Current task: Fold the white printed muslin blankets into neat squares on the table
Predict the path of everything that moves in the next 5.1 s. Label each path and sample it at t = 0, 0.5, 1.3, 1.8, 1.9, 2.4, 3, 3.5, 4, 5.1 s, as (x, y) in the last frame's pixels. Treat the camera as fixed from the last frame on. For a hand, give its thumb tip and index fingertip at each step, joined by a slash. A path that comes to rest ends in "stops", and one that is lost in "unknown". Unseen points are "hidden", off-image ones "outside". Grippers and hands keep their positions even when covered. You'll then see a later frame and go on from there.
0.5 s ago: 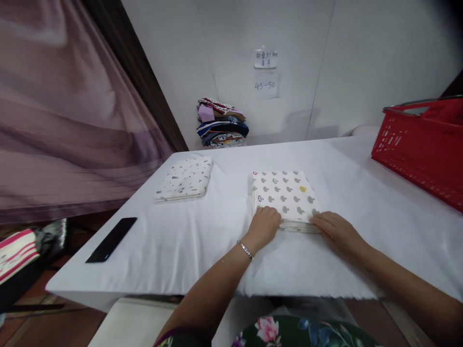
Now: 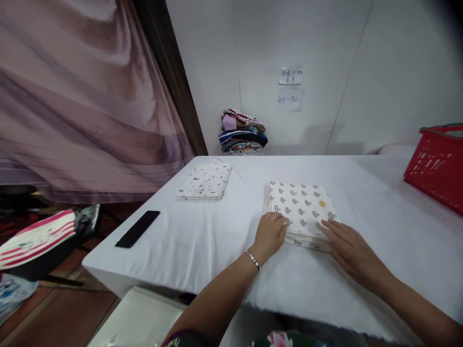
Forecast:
left hand: (287, 227)/(291, 226) (274, 216)/(267, 206) (286, 217)/(280, 209) (280, 212)/(267, 200) (275, 213)/(262, 201) (274, 216)/(267, 217) (271, 214)/(267, 215) (272, 216)/(268, 213) (271, 215)/(270, 216) (270, 213)/(269, 212)
right hand: (331, 250)/(320, 232) (328, 219)/(328, 205) (324, 197)/(333, 189) (331, 217)/(338, 205) (328, 223)/(335, 208) (307, 219)/(302, 211) (277, 201)/(270, 202) (275, 201)/(271, 203) stops

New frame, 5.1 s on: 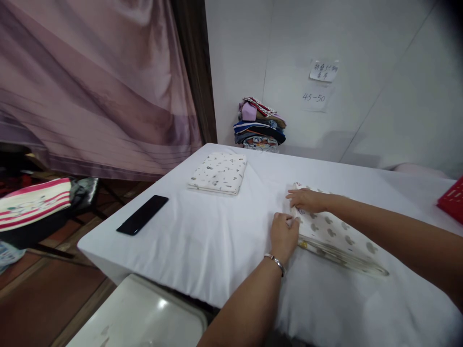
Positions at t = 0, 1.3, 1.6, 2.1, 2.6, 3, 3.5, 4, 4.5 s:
left hand: (296, 219)/(294, 218) (296, 225)/(300, 218) (295, 226)/(300, 219) (297, 220)/(295, 214) (299, 213)/(296, 212) (296, 212)/(299, 216) (296, 212)/(298, 213) (294, 212)/(298, 216) (295, 212)/(291, 209)
right hand: (297, 206)/(291, 210) (294, 190)/(291, 186) (292, 189)/(291, 185) (299, 194)/(289, 190) (302, 195)/(294, 197) (300, 196)/(292, 199) (294, 195)/(285, 188) (290, 202)/(286, 193) (357, 222)/(365, 214)

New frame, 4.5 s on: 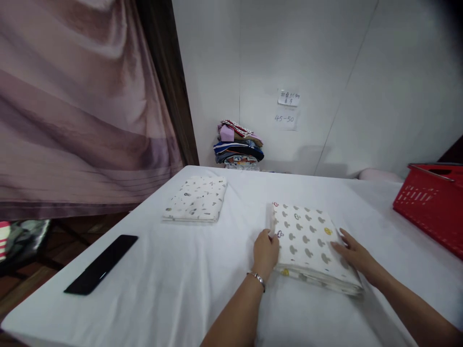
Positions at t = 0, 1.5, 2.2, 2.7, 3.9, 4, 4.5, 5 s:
white muslin blanket with grey duck print: (307, 242) (321, 234) (318, 238) (317, 236) stops
left hand: (275, 236)/(272, 232) (272, 225)/(277, 222) (281, 257)/(292, 242) (306, 258)/(310, 255) (304, 257)/(307, 259) (304, 257)/(307, 259) (307, 259)/(308, 259) (311, 261)/(309, 259)
right hand: (332, 239)/(339, 228) (339, 279)/(326, 258) (354, 287)/(341, 270) (343, 278)/(333, 268) (352, 281)/(338, 269) (353, 280)/(339, 269) (351, 280)/(337, 271) (345, 280)/(335, 269)

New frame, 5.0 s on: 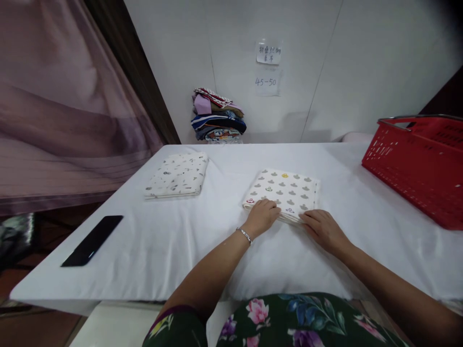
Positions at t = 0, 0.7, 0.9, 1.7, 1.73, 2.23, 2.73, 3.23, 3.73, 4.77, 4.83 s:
left hand: (280, 214)/(279, 213) (278, 213)/(278, 214) (278, 213)/(279, 213) (278, 215)/(279, 211) (278, 215)/(279, 211) (276, 214)/(279, 212) (268, 210)/(270, 204) (257, 192)/(252, 187) (251, 179)/(249, 173) (259, 204)/(259, 197) (258, 203)/(254, 197)
right hand: (305, 224)/(299, 218) (304, 222)/(298, 217) (303, 221)/(297, 217) (306, 222)/(297, 215) (307, 222)/(297, 215) (309, 224)/(297, 217) (306, 228)/(296, 219) (309, 205)/(302, 196) (299, 187)/(299, 183) (306, 194)/(304, 184) (301, 192)/(297, 184)

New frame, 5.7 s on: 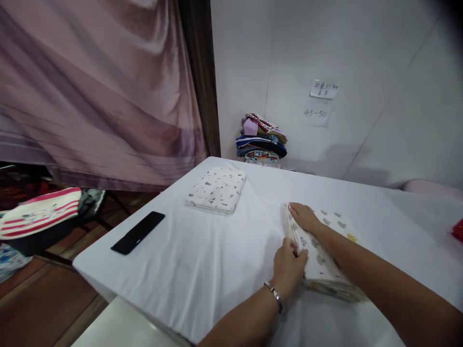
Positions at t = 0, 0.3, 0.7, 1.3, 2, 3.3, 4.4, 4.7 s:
left hand: (304, 252)/(298, 249) (304, 254)/(300, 253) (300, 244)/(293, 246) (298, 217)/(292, 218) (289, 207)/(290, 214) (283, 209)/(289, 207) (285, 207)/(290, 206) (281, 205)/(289, 205)
right hand: (291, 208)/(288, 207) (289, 208)/(286, 206) (301, 209)/(297, 203) unknown

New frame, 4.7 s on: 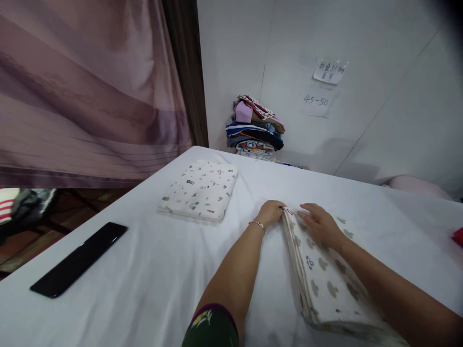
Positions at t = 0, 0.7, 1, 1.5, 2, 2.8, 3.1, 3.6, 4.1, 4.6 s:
left hand: (281, 211)/(289, 210) (284, 210)/(290, 204) (285, 208)/(290, 208) (281, 208)/(285, 208) (286, 219)/(285, 224) (286, 224)/(289, 221) (284, 222)/(289, 218) (284, 225)/(287, 211) (284, 225)/(288, 213) (281, 216)/(284, 212)
right hand: (304, 213)/(300, 207) (303, 216)/(298, 211) (297, 218)/(292, 211) (293, 219)/(286, 211) (294, 220)/(288, 212) (296, 222)/(293, 224) (293, 222)/(292, 224) (285, 222)/(291, 221) (284, 222)/(292, 222) (297, 224)/(296, 222)

